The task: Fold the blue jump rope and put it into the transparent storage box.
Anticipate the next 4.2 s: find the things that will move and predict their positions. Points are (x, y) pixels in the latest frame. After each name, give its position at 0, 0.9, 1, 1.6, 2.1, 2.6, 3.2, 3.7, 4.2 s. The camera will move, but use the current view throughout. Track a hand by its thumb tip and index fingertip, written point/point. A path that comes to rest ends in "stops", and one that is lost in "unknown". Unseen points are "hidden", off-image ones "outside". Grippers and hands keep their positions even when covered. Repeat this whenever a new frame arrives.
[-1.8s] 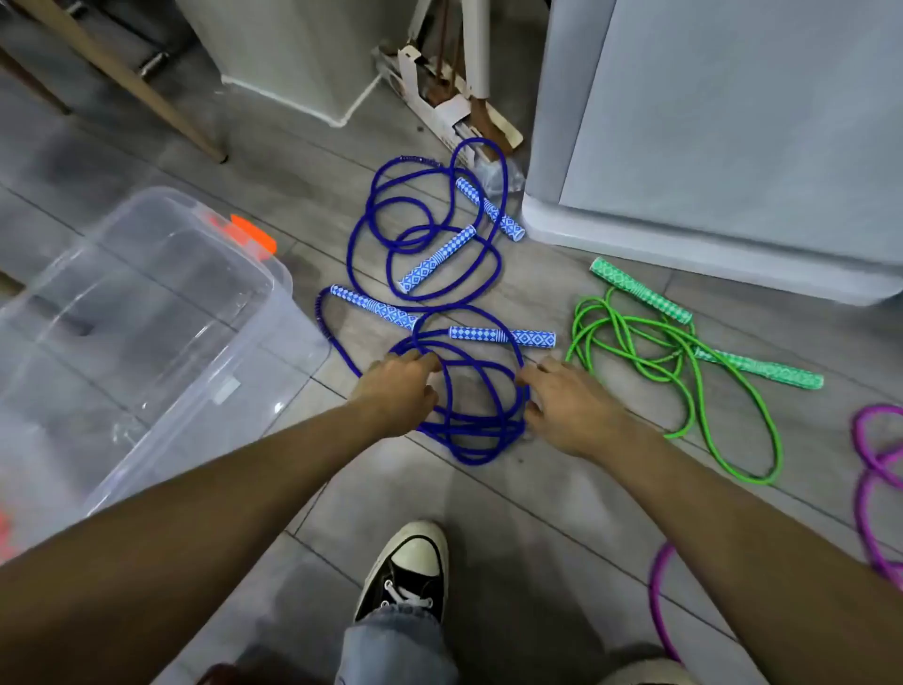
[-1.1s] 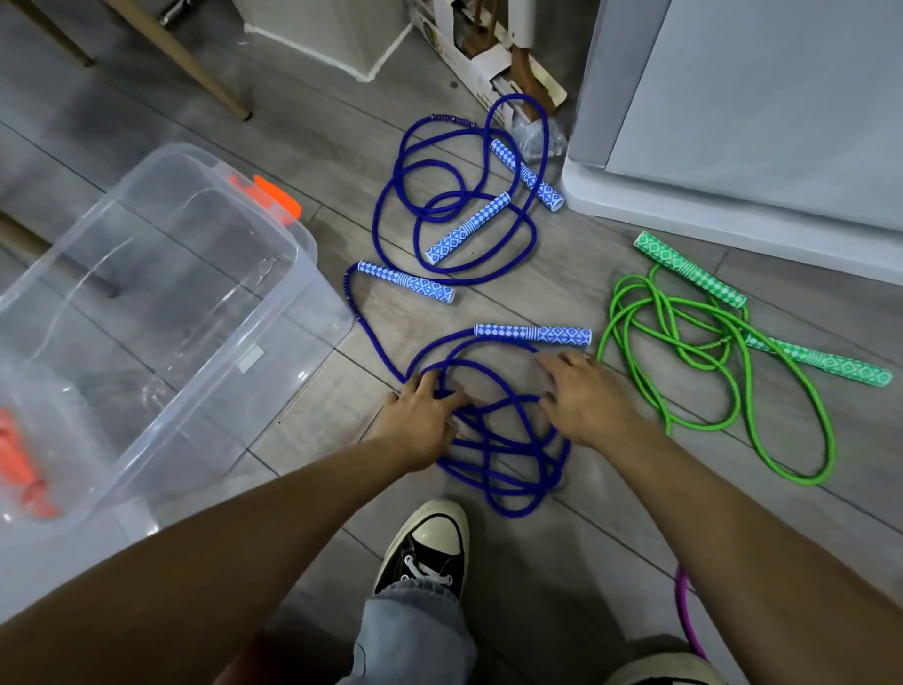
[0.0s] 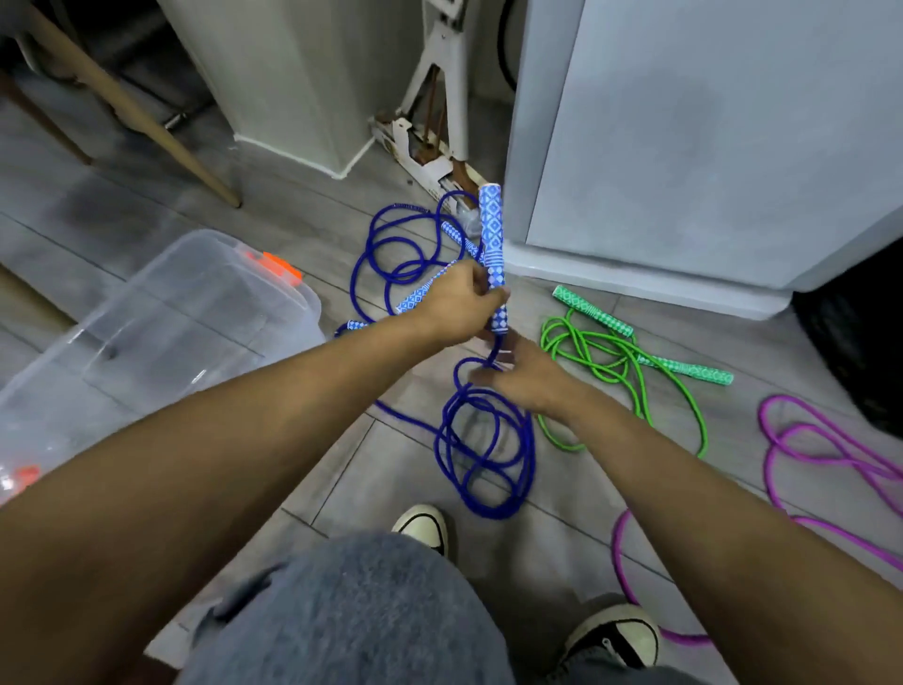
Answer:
blue jump rope: (487, 403) (534, 585) (564, 624) (576, 587) (546, 568) (612, 496) (616, 438) (472, 339) (629, 448)
left hand: (508, 292)/(489, 293) (458, 209)/(480, 264) (577, 191)/(635, 218) (497, 95)/(496, 158) (541, 205)/(587, 228) (681, 194)/(739, 214) (600, 170)/(641, 184) (435, 149)/(457, 129) (678, 196)/(697, 233)
right hand: (475, 373)/(479, 344) (803, 136)/(782, 194) (804, 142)/(774, 205) outside outside (721, 291)/(700, 290) (703, 321)/(673, 333) (850, 385)/(834, 438) (789, 285)/(782, 312)

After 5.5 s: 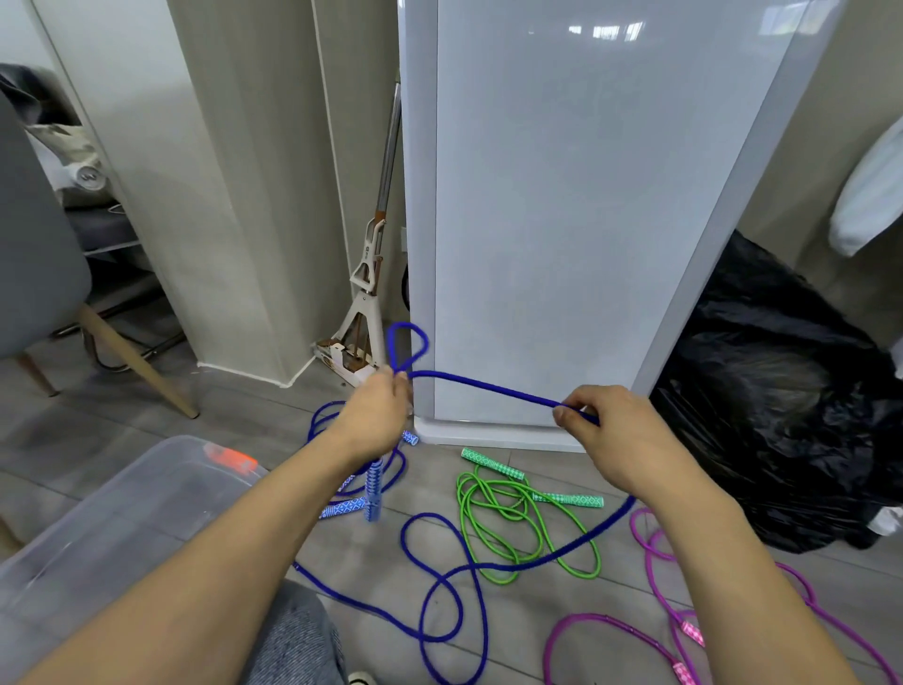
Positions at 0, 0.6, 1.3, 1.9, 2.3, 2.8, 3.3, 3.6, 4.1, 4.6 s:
blue jump rope: (402, 379) (457, 430) (414, 403) (391, 423) (475, 413) (470, 430) (444, 437) (382, 387) (454, 447) (455, 438)
left hand: (394, 371)/(399, 395) (453, 391)/(472, 403) (400, 380)/(411, 374) (392, 364)/(397, 371) (475, 386)/(489, 397) (489, 427)/(486, 452) (459, 443)/(449, 468) (380, 393)/(379, 415) (459, 397)/(474, 410) (449, 389)/(461, 400)
right hand: (561, 403)/(560, 418) (495, 394)/(492, 419) (474, 429)/(478, 452) (520, 415)/(520, 432) (496, 394)/(493, 413) (502, 413)/(508, 420) (534, 423)/(533, 430) (593, 409)/(590, 426) (502, 397)/(500, 422) (469, 424)/(466, 424)

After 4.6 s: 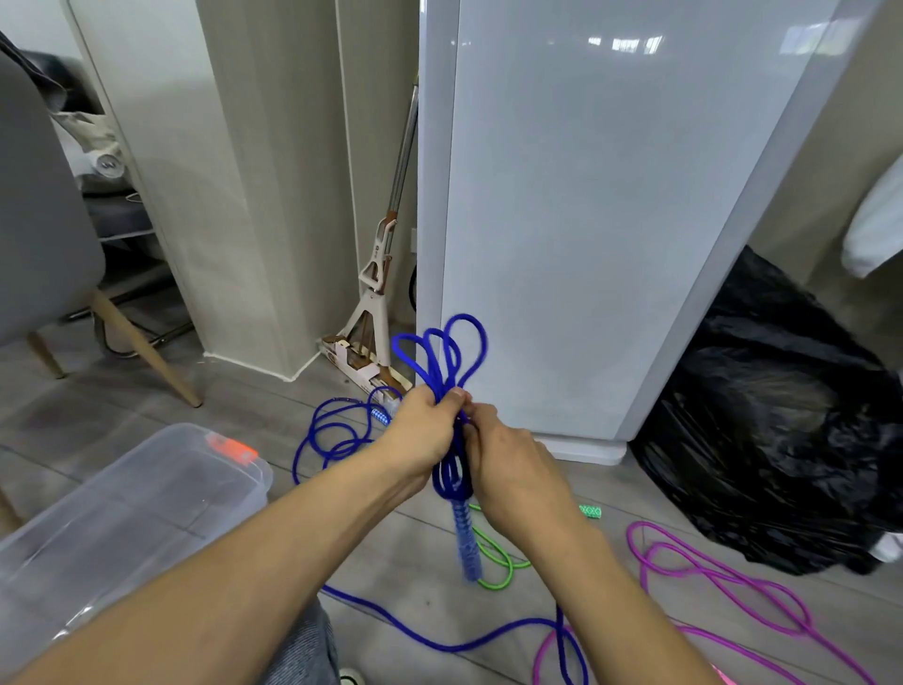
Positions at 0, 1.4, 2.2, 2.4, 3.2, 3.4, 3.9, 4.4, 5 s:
blue jump rope: (454, 438) (483, 421) (433, 400) (378, 386) (466, 442) (457, 426) (375, 409) (476, 413) (469, 420)
left hand: (451, 388)/(463, 401) (497, 428)/(498, 444) (431, 398)/(426, 413) (388, 383)/(394, 403) (479, 405)/(488, 428) (447, 382)/(459, 397) (386, 364)/(394, 389) (493, 411)/(497, 426) (485, 412)/(477, 434)
right hand: (469, 424)/(467, 424) (497, 413)/(504, 426) (552, 412)/(564, 425) (571, 419)/(573, 433) (484, 432)/(481, 437) (478, 426)/(480, 446) (532, 447)/(533, 466) (498, 416)/(504, 433) (520, 415)/(532, 436)

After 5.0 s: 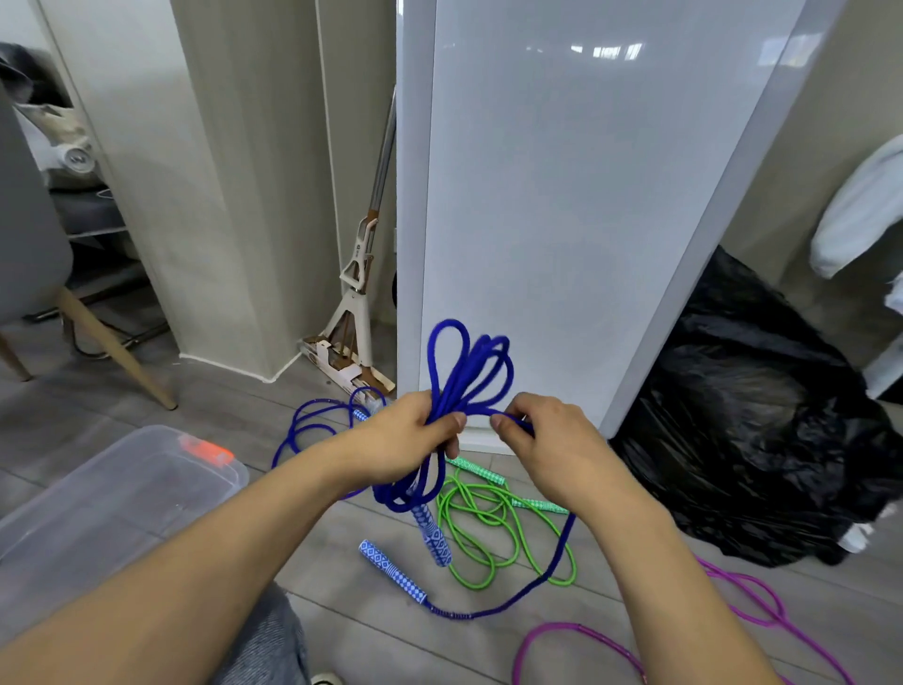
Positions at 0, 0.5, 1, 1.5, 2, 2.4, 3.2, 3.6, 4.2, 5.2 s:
blue jump rope: (444, 417) (357, 392) (442, 423) (387, 393) (389, 407) (382, 400) (506, 426) (440, 375) (485, 474) (473, 507)
left hand: (461, 408)/(453, 430) (364, 368)/(377, 384) (458, 396)/(470, 411) (393, 374)/(396, 378) (395, 400)/(400, 409) (389, 405)/(394, 405) (488, 441)/(495, 442) (432, 362)/(432, 373) (481, 440)/(480, 455) (479, 478)/(472, 482)
right hand: (496, 411)/(508, 431) (543, 415)/(544, 444) (466, 407)/(462, 430) (473, 434)/(483, 467) (496, 427)/(496, 449) (505, 430)/(512, 448) (532, 446)/(541, 445) (468, 446)/(448, 455) (512, 407)/(517, 405) (494, 431)/(499, 438)

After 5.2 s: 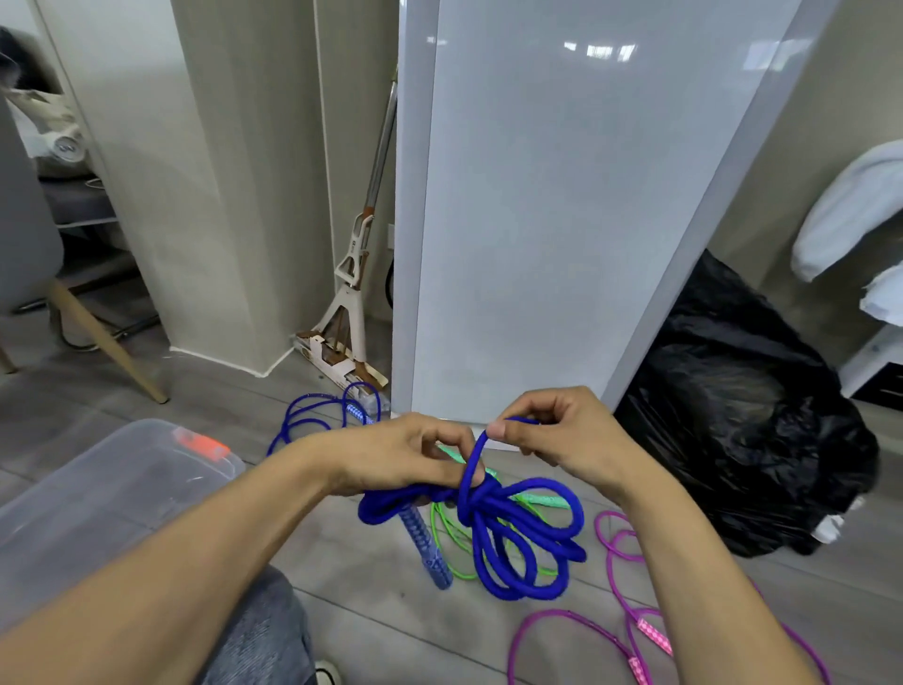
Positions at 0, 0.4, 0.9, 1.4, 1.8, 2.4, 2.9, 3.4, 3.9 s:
blue jump rope: (473, 497) (447, 371) (423, 370) (455, 379) (466, 386) (459, 380) (459, 364) stops
left hand: (479, 470)/(472, 474) (437, 363)/(452, 374) (434, 377)/(438, 368) (466, 397)/(469, 371) (473, 405)/(476, 377) (461, 398)/(471, 371) (466, 382)/(464, 355) (458, 385)/(462, 358) (459, 385)/(457, 358)
right hand: (493, 425)/(498, 432) (489, 422)/(475, 443) (502, 375)/(492, 366) (524, 352)/(532, 365) (537, 350)/(542, 372) (538, 356)/(539, 375) (526, 380)/(517, 387) (528, 380)/(525, 388) (523, 389)/(512, 401)

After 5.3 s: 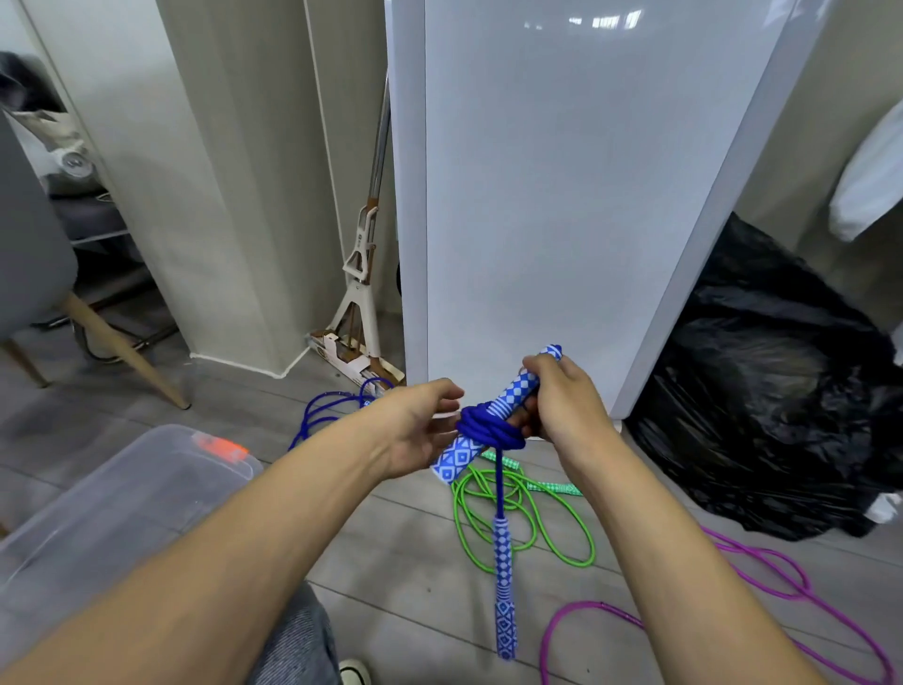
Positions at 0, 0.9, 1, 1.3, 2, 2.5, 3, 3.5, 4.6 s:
blue jump rope: (491, 427) (434, 388) (430, 379) (399, 378) (320, 410) (410, 390) (415, 418) (245, 482) (83, 636)
left hand: (466, 399)/(467, 413) (418, 336)/(440, 356) (409, 329)/(432, 350) (358, 318)/(403, 347) (288, 353)/(294, 370) (421, 392)/(423, 371) (412, 483)/(397, 416) (226, 534)/(209, 483) (129, 652)/(170, 611)
right hand: (527, 363)/(522, 374) (429, 462)/(462, 390) (421, 448)/(445, 391) (450, 453)/(454, 449) (444, 492)/(464, 492) (507, 450)/(501, 436) (459, 467)/(438, 433) (301, 506)/(249, 450) (188, 546)/(202, 543)

